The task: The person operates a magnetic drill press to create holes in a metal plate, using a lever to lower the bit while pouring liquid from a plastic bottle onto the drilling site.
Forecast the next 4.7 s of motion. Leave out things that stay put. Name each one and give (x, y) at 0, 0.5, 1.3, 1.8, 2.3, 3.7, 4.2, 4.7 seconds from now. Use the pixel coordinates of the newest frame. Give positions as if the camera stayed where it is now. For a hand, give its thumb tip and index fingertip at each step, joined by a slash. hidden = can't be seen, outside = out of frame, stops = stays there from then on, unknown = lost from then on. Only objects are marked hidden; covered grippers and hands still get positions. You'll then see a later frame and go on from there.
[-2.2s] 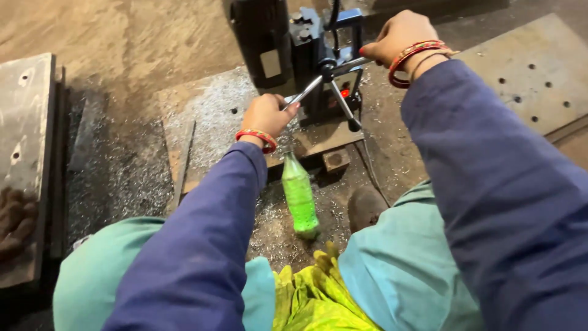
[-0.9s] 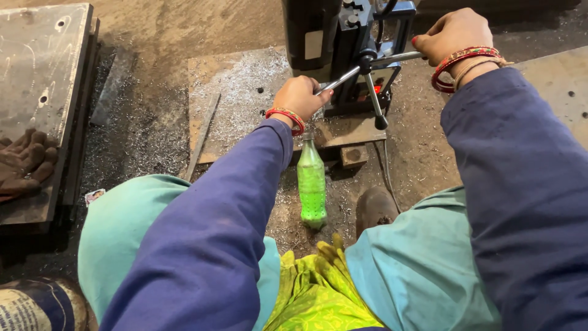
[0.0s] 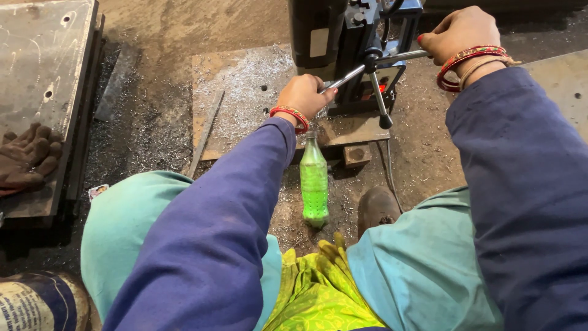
left hand: (335, 91)/(323, 93) (335, 91)/(323, 93) (335, 92)/(323, 92) (335, 92)/(324, 93) (335, 92)/(324, 93) (303, 88)/(304, 96) (328, 192)/(301, 189) (327, 189)/(305, 188)
right hand: (422, 37)/(433, 40) (421, 36)/(432, 38) (423, 36)/(432, 41) (424, 35)/(432, 41) (424, 35)/(432, 38) (411, 51)/(433, 42) stops

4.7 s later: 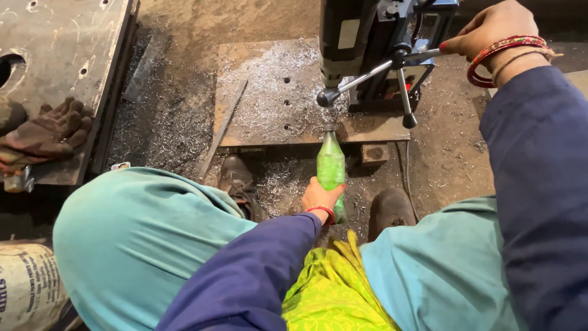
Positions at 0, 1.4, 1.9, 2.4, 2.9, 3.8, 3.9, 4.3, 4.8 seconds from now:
left hand: (343, 187)/(320, 184) (338, 189)/(314, 184) (313, 131)/(282, 111) (337, 96)/(305, 69) (345, 102)/(334, 68) (388, 128)/(409, 103) (403, 138)/(423, 121) (349, 92)/(348, 77) (357, 85)/(343, 94)

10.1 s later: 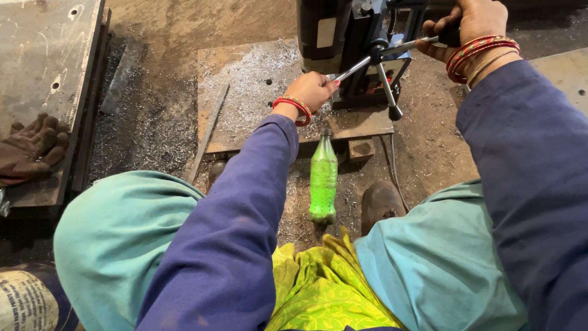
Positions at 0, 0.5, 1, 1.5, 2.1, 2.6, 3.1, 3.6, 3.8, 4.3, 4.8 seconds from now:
right hand: outside/(458, 15) outside/(458, 15) outside/(458, 15) outside/(458, 16) outside/(458, 15) outside/(456, 16) outside/(456, 17) outside/(453, 17) outside/(447, 18) outside/(446, 11) outside/(457, 12)

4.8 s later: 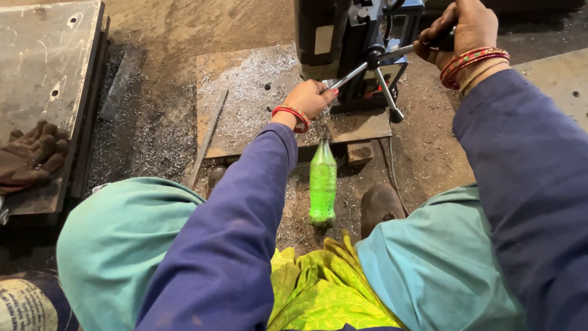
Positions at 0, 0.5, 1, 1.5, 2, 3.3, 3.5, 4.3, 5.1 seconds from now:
left hand: (337, 91)/(327, 100) (341, 91)/(331, 103) (331, 89)/(320, 100) (330, 94)/(320, 103) (328, 94)/(316, 102) (327, 92)/(317, 99) (324, 95)/(314, 101) (330, 86)/(331, 105) (329, 86)/(328, 106)
right hand: outside/(451, 19) outside/(455, 19) outside/(435, 15) outside/(428, 19) outside/(423, 20) outside/(422, 16) outside/(407, 31) outside/(440, 21) outside/(439, 23)

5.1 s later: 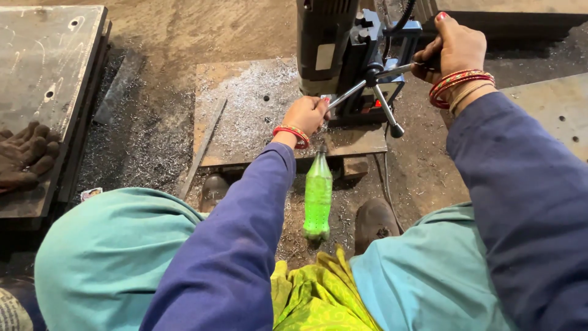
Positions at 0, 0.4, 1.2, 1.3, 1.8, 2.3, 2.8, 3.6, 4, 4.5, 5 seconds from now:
green plastic bottle: (318, 195) (318, 195) (318, 195) (318, 195) (318, 195) (318, 195) (318, 195) (319, 186) (320, 183) (320, 184) (321, 191)
left hand: (327, 99)/(326, 118) (327, 100)/(326, 119) (326, 100)/(326, 119) (327, 100)/(327, 119) (326, 99)/(326, 118) (327, 100)/(327, 118) (312, 161)/(297, 164) (330, 196)/(308, 194) (330, 188)/(309, 187) (330, 192)/(306, 190) (322, 188)/(301, 187)

